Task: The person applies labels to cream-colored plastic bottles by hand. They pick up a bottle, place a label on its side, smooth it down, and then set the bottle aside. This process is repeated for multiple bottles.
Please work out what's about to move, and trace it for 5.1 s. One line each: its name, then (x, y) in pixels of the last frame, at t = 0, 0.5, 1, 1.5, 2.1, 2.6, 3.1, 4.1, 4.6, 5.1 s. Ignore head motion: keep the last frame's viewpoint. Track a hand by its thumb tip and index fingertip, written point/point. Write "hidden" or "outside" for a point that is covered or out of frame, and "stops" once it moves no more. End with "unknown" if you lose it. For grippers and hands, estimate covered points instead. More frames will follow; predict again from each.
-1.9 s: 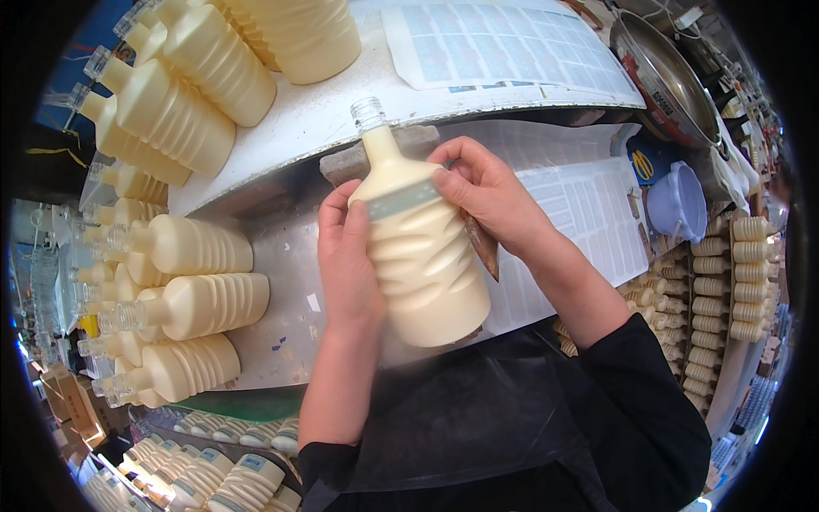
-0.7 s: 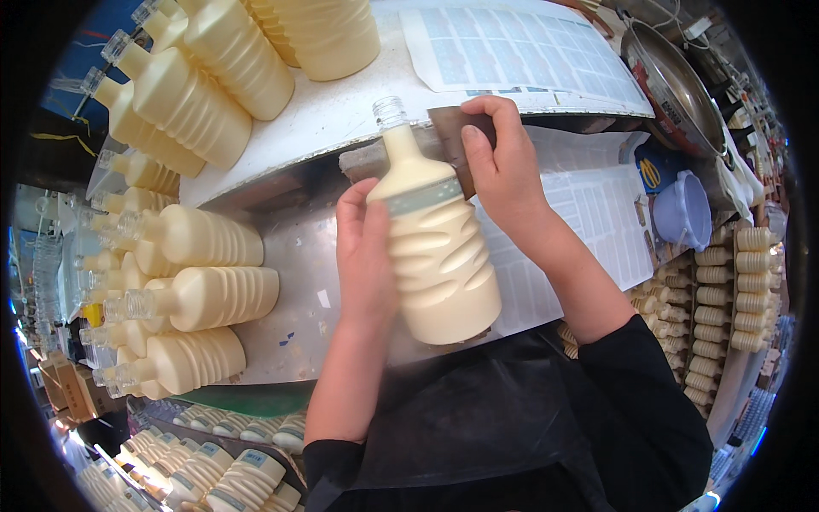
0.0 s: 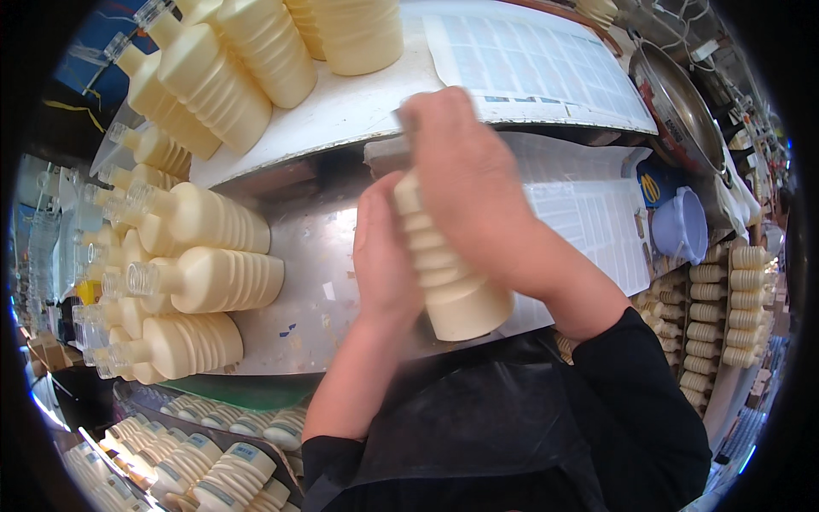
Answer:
cream ribbed bottle: (445, 246) (451, 238) (437, 248) (438, 237) (439, 239) (442, 238) (440, 235) (444, 233) (441, 230) (439, 227)
brown flat scraper: (407, 120) (459, 135) (425, 120) (463, 130) (529, 261) (556, 315) hidden hidden (506, 338) (506, 338)
blue barcode label: hidden hidden hidden hidden (505, 176) (541, 241) (559, 292) (474, 297) (456, 292) (454, 297)
left hand: (375, 193)/(403, 176) (409, 194)/(400, 178) (377, 193)/(392, 176) (385, 193)/(388, 176) (398, 246)/(367, 205) (444, 242)/(371, 185) (444, 252)/(377, 198) (443, 274)/(394, 233) (442, 296)/(396, 255) (441, 302)/(394, 256)
right hand: (416, 155)/(418, 126) (470, 134)/(465, 110) (441, 135)/(441, 116) (478, 141)/(484, 114) (527, 227)/(514, 195) (557, 280)/(548, 249) (557, 323)/(557, 304) (479, 337)/(472, 317) (479, 294)/(496, 248) (473, 294)/(493, 249)

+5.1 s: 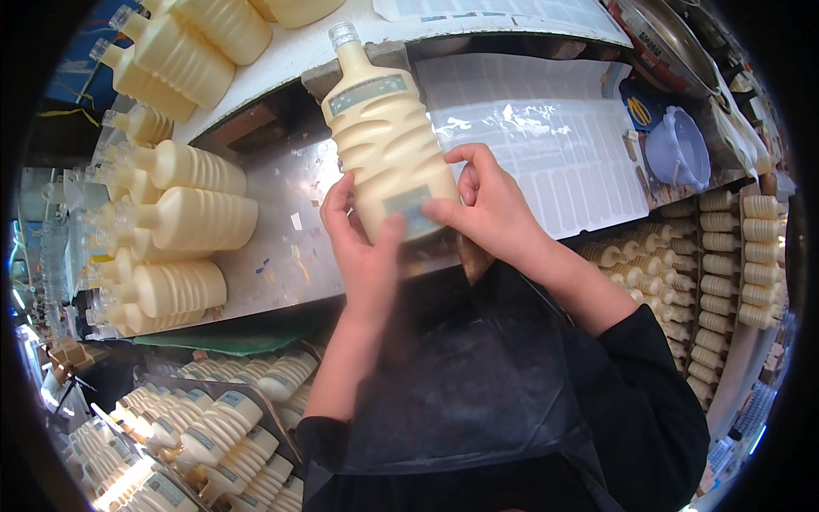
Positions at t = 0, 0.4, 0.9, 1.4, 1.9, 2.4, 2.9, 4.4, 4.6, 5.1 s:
cream ribbed bottle: (386, 141) (387, 141) (388, 138) (387, 143) (388, 144) (384, 145) (372, 147) (363, 146) (363, 146) (371, 142)
brown flat scraper: (473, 256) (475, 256) (475, 255) (423, 171) (387, 238) (439, 180) (419, 191) (609, 252) (620, 248) hidden
blue barcode label: (411, 211) (413, 211) (415, 210) (413, 208) (413, 206) (415, 213) (392, 218) hidden hidden hidden
left hand: (396, 217)/(347, 176) (401, 220)/(349, 174) (405, 220)/(352, 174) (411, 222)/(354, 175) (349, 207)/(347, 178) (401, 209)/(347, 179) (404, 230)/(336, 182) (376, 220)/(353, 176) (374, 219)/(351, 177) (388, 217)/(362, 174)
right hand: (428, 205)/(451, 162) (429, 204)/(453, 160) (433, 200)/(453, 161) (434, 192)/(424, 166) (406, 275)/(399, 265) (450, 194)/(448, 159) (438, 214)/(431, 199) (634, 224)/(635, 201) (640, 223)/(643, 197) (628, 227)/(628, 205)

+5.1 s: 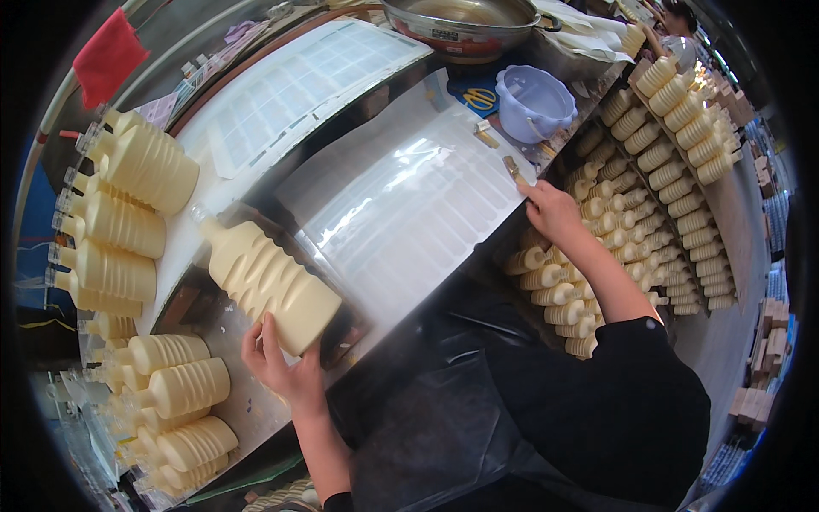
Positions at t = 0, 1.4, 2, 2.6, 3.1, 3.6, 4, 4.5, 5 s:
brown flat scraper: hidden (492, 259) (426, 269) (311, 265) (309, 270) (306, 277) (312, 268) (308, 272) (309, 264)
gold strip label: (514, 172) (434, 235) (327, 300) (232, 254) stops
left hand: (310, 331)/(268, 313) (439, 244)/(428, 226) (347, 317)/(351, 292) (222, 268)/(229, 284) (220, 269)/(229, 286) (214, 275)/(225, 287) (225, 256)/(224, 257) (229, 257)/(229, 258) (217, 263)/(226, 258)
right hand: (529, 205)/(517, 188) (450, 226)/(449, 218) (344, 263)/(367, 282) (257, 235)/(270, 237) (258, 236)/(270, 240) (256, 240)/(267, 243) (260, 234)/(259, 229) (249, 248)/(255, 232) (243, 243)/(256, 232)

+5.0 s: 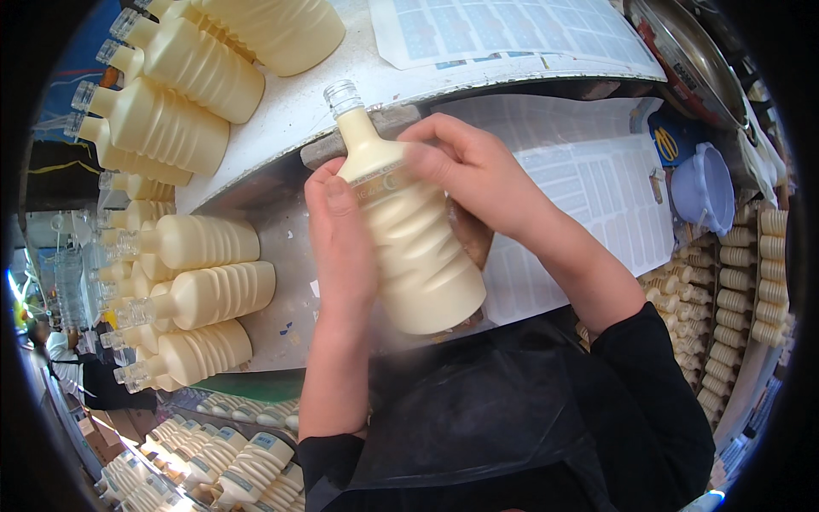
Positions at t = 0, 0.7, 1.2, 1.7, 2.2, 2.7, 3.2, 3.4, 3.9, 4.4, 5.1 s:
brown flat scraper: (471, 236) (463, 237) (464, 233) (468, 229) (431, 141) (475, 143) (473, 222) (475, 221) (473, 222) (472, 224) (473, 214)
left hand: (341, 174)/(345, 164) (375, 172)/(349, 166) (359, 173)/(349, 165) (356, 173)/(349, 164) (343, 177)/(351, 168) (308, 189)/(360, 165) (345, 180)/(361, 164) (335, 178)/(355, 166) (353, 166)/(362, 166) (353, 180)/(364, 161) (345, 176)/(369, 158)
right hand: (397, 166)/(408, 153) (399, 164)/(405, 159) (405, 151)/(402, 155) (411, 148)/(405, 154) (424, 127)/(428, 86) (471, 104)/(454, 99) (411, 164)/(411, 154) (410, 163)/(411, 153) (414, 161)/(412, 154) (414, 161)/(414, 152) (415, 152)/(413, 157)

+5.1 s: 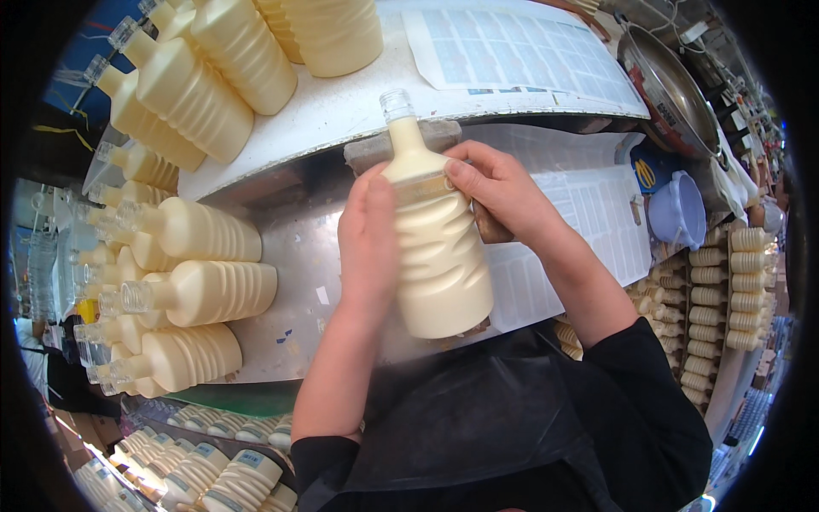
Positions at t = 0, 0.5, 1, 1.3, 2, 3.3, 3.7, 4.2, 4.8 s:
brown flat scraper: (491, 224) (477, 199) (456, 165) (438, 138) hidden (457, 130) (453, 137) (398, 209) (422, 162)
left hand: (383, 177)/(399, 166) (361, 190)/(383, 176) (351, 200)/(381, 183) (330, 200)/(373, 182) (325, 207)/(370, 182) (368, 179)/(374, 177) (360, 187)/(384, 173) (345, 192)/(386, 171) (315, 220)/(368, 180)
right hand: (446, 164)/(438, 170) (447, 241)/(429, 226) (410, 269)/(405, 258) (441, 133)/(436, 103) (396, 253)/(377, 237) (462, 137)/(468, 98) (460, 141)/(462, 104) (417, 260)/(402, 242) (364, 262)/(365, 253)

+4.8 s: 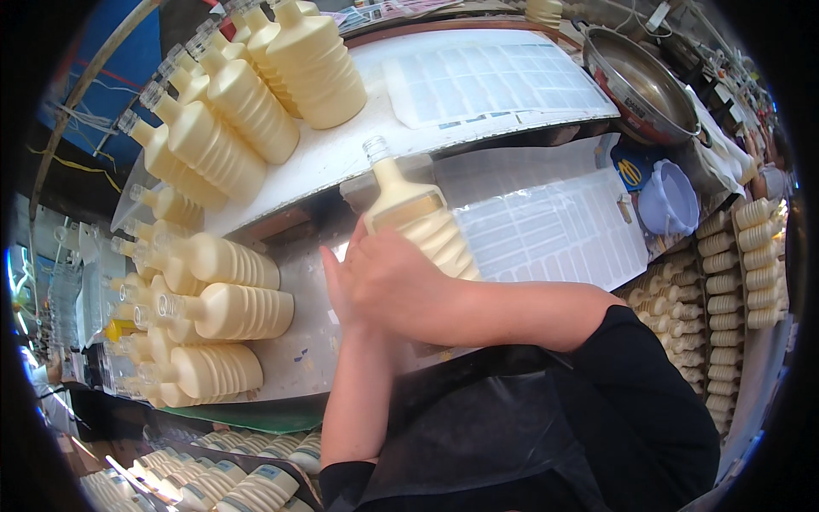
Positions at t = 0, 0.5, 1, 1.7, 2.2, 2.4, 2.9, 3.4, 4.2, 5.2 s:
cream ribbed bottle: (420, 243) (421, 253) (416, 255) (419, 260) (410, 256) (404, 257) (407, 258) (408, 254) (402, 261) (414, 250)
brown flat scraper: (400, 192) (413, 165) (423, 179) (436, 198) (453, 189) (554, 213) hidden hidden (663, 105) (568, 313)
gold strip label: (408, 209) (399, 215) hidden hidden (386, 210) (379, 218) (382, 220) (383, 215) (375, 224) (398, 205)
small black and gold label: hidden hidden hidden hidden (633, 185) (623, 176) (602, 158) (604, 147) (650, 77) (488, 300)
left hand: (322, 248)/(363, 212) (432, 261)/(366, 220) (426, 253)/(365, 222) (422, 260)/(362, 217) (410, 262)/(355, 227) (406, 289)/(354, 254) (412, 294)/(360, 256) (413, 291)/(360, 256) (410, 301)/(356, 263) (385, 296)/(362, 264)
right hand: (361, 278)/(362, 271) (425, 172)/(424, 136) (410, 234)/(397, 221) (448, 184)/(445, 170) (471, 184)/(463, 169) (551, 171)/(550, 177) (603, 150)/(605, 148) (608, 153)/(603, 142) (653, 74)/(653, 74) (510, 253)/(502, 251)

